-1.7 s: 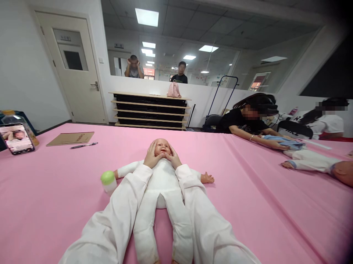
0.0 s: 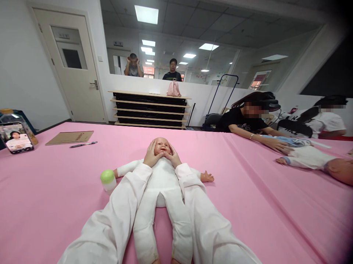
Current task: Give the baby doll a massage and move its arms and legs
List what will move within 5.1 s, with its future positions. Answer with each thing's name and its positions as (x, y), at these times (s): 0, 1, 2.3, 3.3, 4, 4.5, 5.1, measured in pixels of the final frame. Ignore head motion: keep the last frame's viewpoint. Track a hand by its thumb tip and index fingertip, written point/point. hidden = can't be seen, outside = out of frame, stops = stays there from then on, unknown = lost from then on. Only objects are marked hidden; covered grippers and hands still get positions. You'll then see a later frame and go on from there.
right hand: (164, 151)/(168, 142) (166, 150)/(168, 142) (166, 150)/(168, 142) (166, 149)/(168, 142) (166, 149)/(168, 142) (166, 149)/(168, 143) (174, 167)/(174, 163)

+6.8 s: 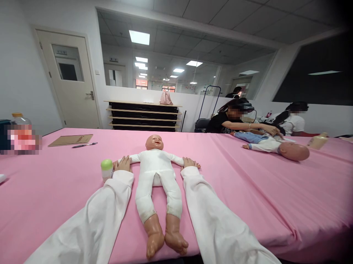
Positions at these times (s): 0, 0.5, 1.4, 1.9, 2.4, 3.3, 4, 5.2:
small bottle with green cap: (107, 169) (108, 168) (113, 168) stops
left hand: (129, 167)/(132, 158) (114, 162)/(99, 156) (118, 162)/(110, 155) (182, 217)/(182, 177) (173, 174)/(169, 149) (152, 160)/(156, 158) (151, 166)/(158, 165) (162, 172)/(169, 173)
right hand: (183, 169)/(183, 159) (160, 156)/(155, 153) (163, 157)/(151, 159) (175, 160)/(153, 160) (170, 155)/(154, 152) (158, 161)/(153, 159) (160, 162)/(156, 161) (146, 156)/(144, 160)

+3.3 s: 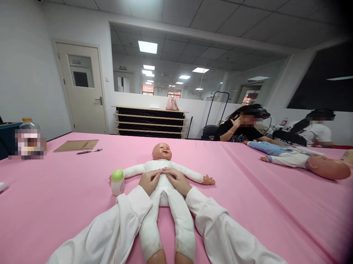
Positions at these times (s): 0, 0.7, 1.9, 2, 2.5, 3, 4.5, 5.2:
left hand: (160, 173)/(164, 171) (159, 181)/(166, 179) (172, 190)/(179, 190) (170, 190)/(181, 189) (168, 189)/(178, 187) (168, 190)/(176, 190) (171, 186)/(174, 187) (170, 184)/(171, 186)
right hand: (167, 175)/(160, 172) (169, 176)/(164, 174) (153, 168)/(151, 173) (152, 170)/(149, 172) (158, 164)/(154, 171) (156, 166)/(152, 168) (159, 163)/(152, 171) (164, 159)/(160, 166)

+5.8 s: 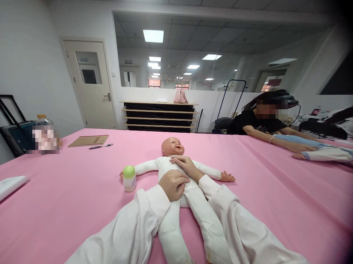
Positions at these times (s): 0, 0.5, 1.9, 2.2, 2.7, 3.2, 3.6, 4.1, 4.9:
left hand: (185, 183)/(191, 183) (190, 194)/(198, 194) (188, 193)/(196, 191) (188, 195)/(198, 190) (180, 186)/(190, 183) (186, 192)/(195, 191) (187, 190)/(196, 190) stops
right hand: (174, 159)/(171, 163) (172, 166)/(161, 166) (170, 169)/(159, 173) (165, 168)/(156, 172) (171, 166)/(165, 165) (164, 170)/(159, 170) (168, 163)/(162, 164) (167, 163)/(162, 164) (168, 164)/(161, 167)

